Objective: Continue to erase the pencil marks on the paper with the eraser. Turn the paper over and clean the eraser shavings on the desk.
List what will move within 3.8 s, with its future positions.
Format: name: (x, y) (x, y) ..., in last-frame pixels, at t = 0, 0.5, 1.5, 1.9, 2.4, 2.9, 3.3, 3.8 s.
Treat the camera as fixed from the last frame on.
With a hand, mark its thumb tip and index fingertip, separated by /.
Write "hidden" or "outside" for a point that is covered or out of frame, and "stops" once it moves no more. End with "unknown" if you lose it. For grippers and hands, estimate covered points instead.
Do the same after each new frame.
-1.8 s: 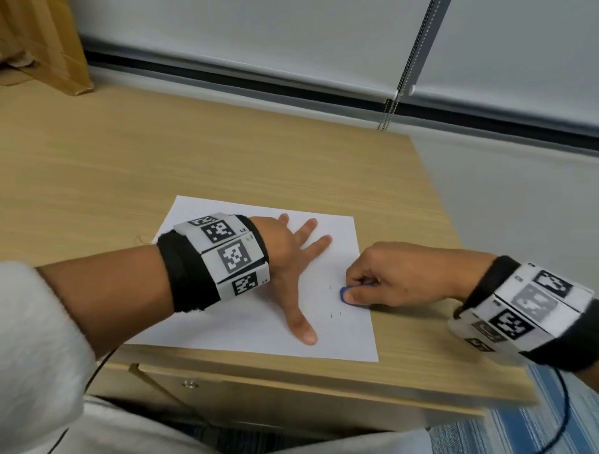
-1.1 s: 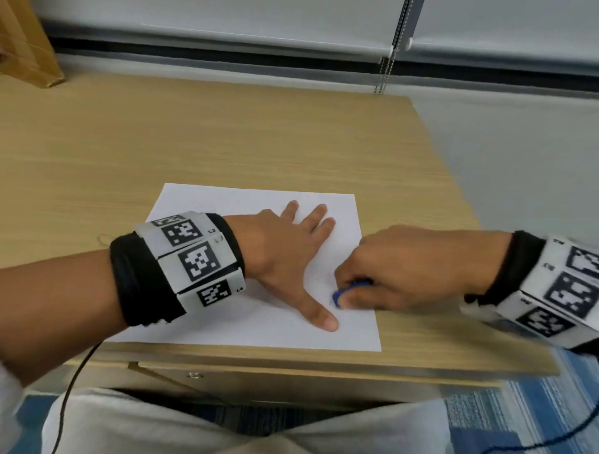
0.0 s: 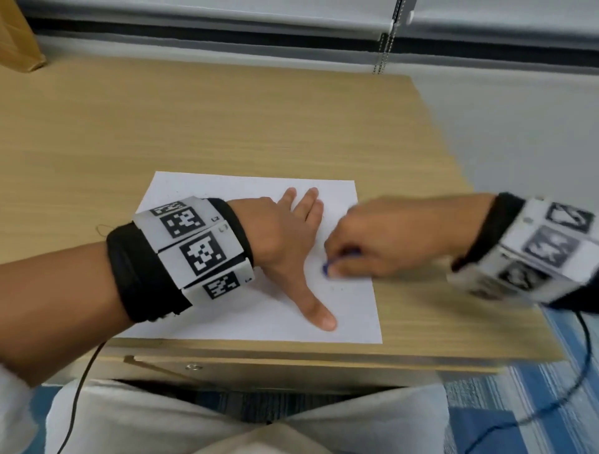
blue eraser: (332, 264) (346, 297) (375, 168) (373, 168) (369, 168) (364, 168) (364, 168) (374, 174)
white sheet of paper: (256, 270) (256, 270) (256, 270) (256, 270) (251, 245) (239, 202) (214, 81) (216, 58)
dark eraser shavings: hidden hidden hidden (222, 222) (222, 222) (222, 210) (202, 229) (202, 229)
left hand: (331, 328)/(319, 199) (330, 327)/(319, 200) (282, 218)/(272, 151) (155, 162)/(165, 142) (104, 164)/(145, 152) (127, 146)/(140, 153) (68, 42)/(73, 36) (79, 27)/(83, 21)
right hand: (324, 269)/(350, 267) (336, 299)/(365, 292) (379, 173)/(382, 167) (321, 200)/(310, 176) (322, 198)/(309, 171) (326, 144)/(326, 129) (352, 32)/outside (376, 189)/(375, 170)

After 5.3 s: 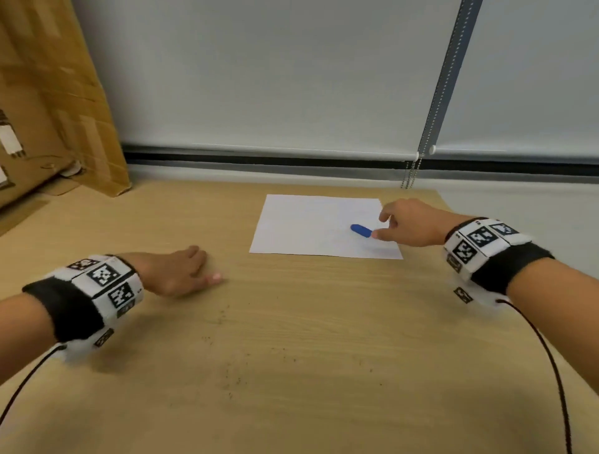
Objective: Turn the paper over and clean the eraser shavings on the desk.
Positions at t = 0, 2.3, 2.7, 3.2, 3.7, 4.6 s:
left hand: (219, 276)/(200, 256) (198, 404)/(130, 359) outside/(348, 384) (374, 437)/(310, 358) (332, 323)/(299, 279) outside/(492, 361)
right hand: (371, 230)/(381, 219) (597, 396)/outside (553, 438)/(538, 381) (573, 433)/(572, 380) (578, 449)/(566, 388) outside/(578, 392)

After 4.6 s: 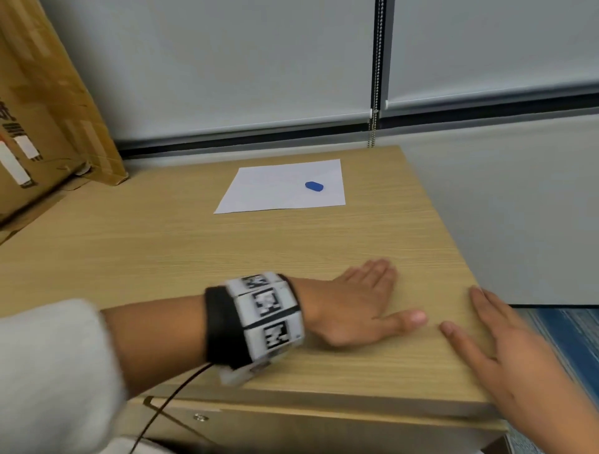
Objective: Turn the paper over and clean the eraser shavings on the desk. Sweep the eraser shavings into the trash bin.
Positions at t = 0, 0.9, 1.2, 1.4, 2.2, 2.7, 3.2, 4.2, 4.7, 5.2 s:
beige trash bin: hidden hidden hidden hidden hidden hidden hidden (495, 421) (465, 424) (508, 406)
dark eraser shavings: (279, 286) (279, 286) (279, 286) (292, 290) (345, 304) (380, 314) (387, 317) stops
left hand: (415, 321)/(389, 268) (310, 295)/(262, 261) (322, 329)/(277, 291) (399, 298)/(348, 276) (442, 333)/(406, 278) (413, 318)/(351, 280) (340, 253)/(291, 240) (464, 241)/(436, 226) unknown
right hand: (443, 331)/(463, 286) (444, 324)/(465, 286) (445, 329)/(462, 290) (444, 330)/(463, 292) (448, 330)/(466, 285) (501, 314)/(464, 283) (525, 313)/(463, 284) (513, 389)/(515, 407) outside (544, 417)/(549, 422)

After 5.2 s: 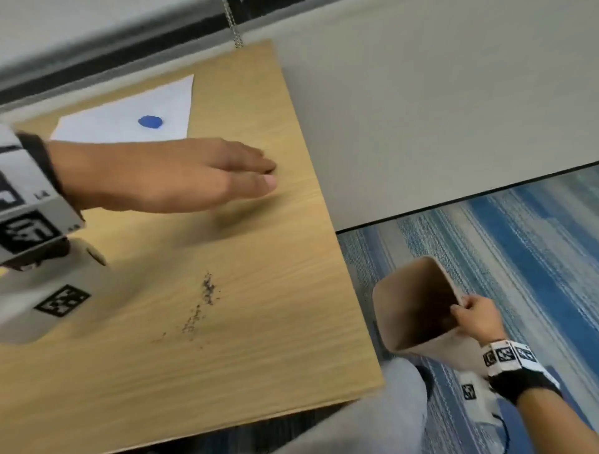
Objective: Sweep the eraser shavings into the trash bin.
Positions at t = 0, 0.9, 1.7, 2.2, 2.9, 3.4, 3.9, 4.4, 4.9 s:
beige trash bin: (423, 314) (505, 288) (550, 318) (556, 334) (518, 334) (583, 422) (545, 329) (556, 334) (458, 280)
left hand: (289, 175)/(285, 163) (295, 381)/(243, 260) unknown
right hand: (457, 312)/(460, 316) outside outside outside outside outside outside outside (553, 293)/(575, 298)

